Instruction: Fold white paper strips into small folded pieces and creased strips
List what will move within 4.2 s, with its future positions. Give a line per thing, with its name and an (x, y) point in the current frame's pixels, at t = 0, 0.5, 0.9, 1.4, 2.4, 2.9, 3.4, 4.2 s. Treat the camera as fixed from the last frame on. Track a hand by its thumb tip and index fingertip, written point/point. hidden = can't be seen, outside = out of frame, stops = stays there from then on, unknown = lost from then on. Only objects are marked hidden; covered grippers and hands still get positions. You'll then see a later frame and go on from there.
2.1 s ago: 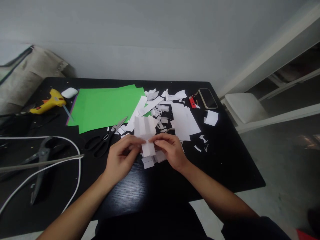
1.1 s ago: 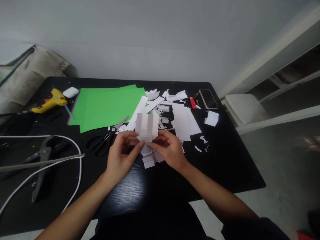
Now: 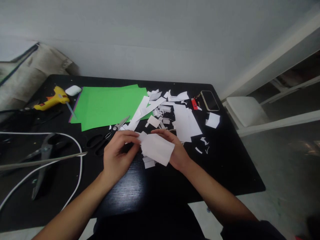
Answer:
creased white paper strip: (156, 148) (147, 147) (146, 143) (146, 145) (144, 149) (146, 143) stops
left hand: (137, 141)/(140, 143) (136, 142)/(136, 141) (135, 140)/(132, 126) (138, 139)/(142, 138) (147, 143)/(143, 142) (148, 145)/(143, 141) (144, 141)/(143, 140) (140, 139)/(141, 137)
right hand: (156, 137)/(154, 131) (148, 153)/(150, 139) (149, 152)/(152, 138) (149, 151)/(148, 145) (151, 142)/(154, 139) (150, 145)/(153, 139) (149, 144)/(152, 141) (153, 142)/(151, 142)

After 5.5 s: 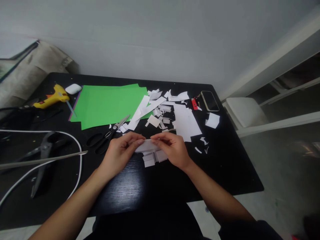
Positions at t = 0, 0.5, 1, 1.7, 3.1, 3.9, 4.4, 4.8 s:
creased white paper strip: (147, 145) (143, 145) (145, 141) (146, 141) (148, 146) (147, 147) (146, 146) (150, 138)
left hand: (143, 140)/(144, 140) (141, 136)/(140, 135) (145, 151)/(142, 141) (148, 150)/(146, 142) (140, 150)/(148, 142) (138, 151)/(146, 138) (137, 149)/(145, 138) (140, 140)/(142, 134)
right hand: (151, 141)/(150, 139) (155, 146)/(149, 145) (151, 152)/(152, 142) (151, 149)/(152, 142) (155, 145)/(152, 138) (154, 148)/(152, 138) (154, 145)/(151, 139) (155, 137)/(155, 136)

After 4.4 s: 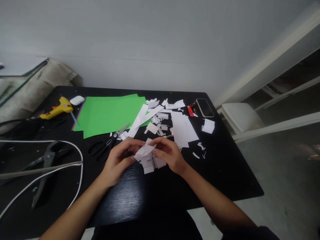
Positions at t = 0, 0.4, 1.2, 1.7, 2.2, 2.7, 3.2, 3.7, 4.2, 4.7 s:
creased white paper strip: (145, 152) (149, 145) (147, 154) (148, 150) (145, 149) (143, 144) (144, 146) (144, 144) stops
left hand: (137, 155)/(144, 145) (139, 146)/(141, 141) (142, 151)/(145, 149) (145, 148)/(141, 142) (144, 145)/(139, 145) (143, 146)/(142, 144) (142, 145)/(140, 146) (141, 143)/(140, 142) (139, 141)/(139, 142) (137, 141)/(138, 141)
right hand: (152, 151)/(149, 146) (153, 143)/(153, 142) (149, 152)/(150, 149) (149, 148)/(150, 145) (149, 147)/(151, 141) (149, 149)/(153, 140) (153, 144)/(152, 140) (154, 143)/(154, 138) stops

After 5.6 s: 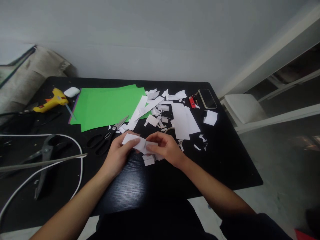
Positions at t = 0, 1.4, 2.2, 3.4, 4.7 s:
creased white paper strip: (141, 145) (143, 138) (144, 137) (144, 136) (152, 150)
left hand: (140, 138)/(140, 139) (137, 133)/(135, 138) (136, 137)/(135, 139) (141, 140)/(137, 133) (142, 146)/(143, 148)
right hand: (146, 148)/(147, 142) (152, 139)/(151, 132) (152, 138)/(153, 130) (151, 140)/(155, 133) (149, 145)/(152, 138)

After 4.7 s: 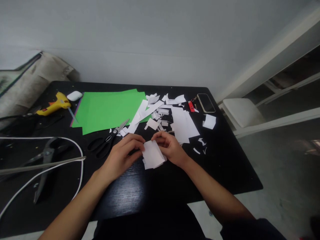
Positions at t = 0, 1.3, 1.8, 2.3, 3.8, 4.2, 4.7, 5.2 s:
creased white paper strip: (153, 153) (143, 144) (141, 144) (141, 144) (143, 145) (145, 146) (145, 158) (149, 162)
left hand: (142, 149)/(144, 151) (137, 139)/(136, 133) (140, 144)/(137, 137) (125, 143)/(120, 127) (142, 144)/(135, 128) (136, 143)/(137, 141) (143, 149)/(148, 148) (150, 158)/(150, 160)
right hand: (150, 148)/(153, 141) (148, 152)/(148, 145) (149, 153)/(146, 152) (151, 150)/(153, 147) (155, 149)/(151, 146) (157, 150)/(155, 147) (154, 162)/(150, 151) (152, 156)/(155, 144)

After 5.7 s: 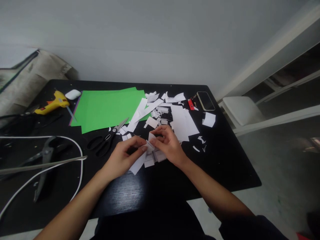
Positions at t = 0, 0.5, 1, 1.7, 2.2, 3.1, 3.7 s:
creased white paper strip: (143, 154) (144, 152) (144, 156) (142, 159) (141, 164) (140, 168) (139, 165)
left hand: (147, 148)/(147, 146) (146, 148)/(143, 141) (142, 145)/(143, 143) (142, 146)/(146, 145) (144, 148)/(144, 150) (142, 150)/(141, 153) (143, 151)/(142, 153)
right hand: (149, 141)/(156, 132) (147, 143)/(148, 140) (152, 142)/(146, 135) (149, 145)/(146, 144) (147, 148)/(142, 144) (148, 150)/(142, 148) (146, 151)/(142, 150)

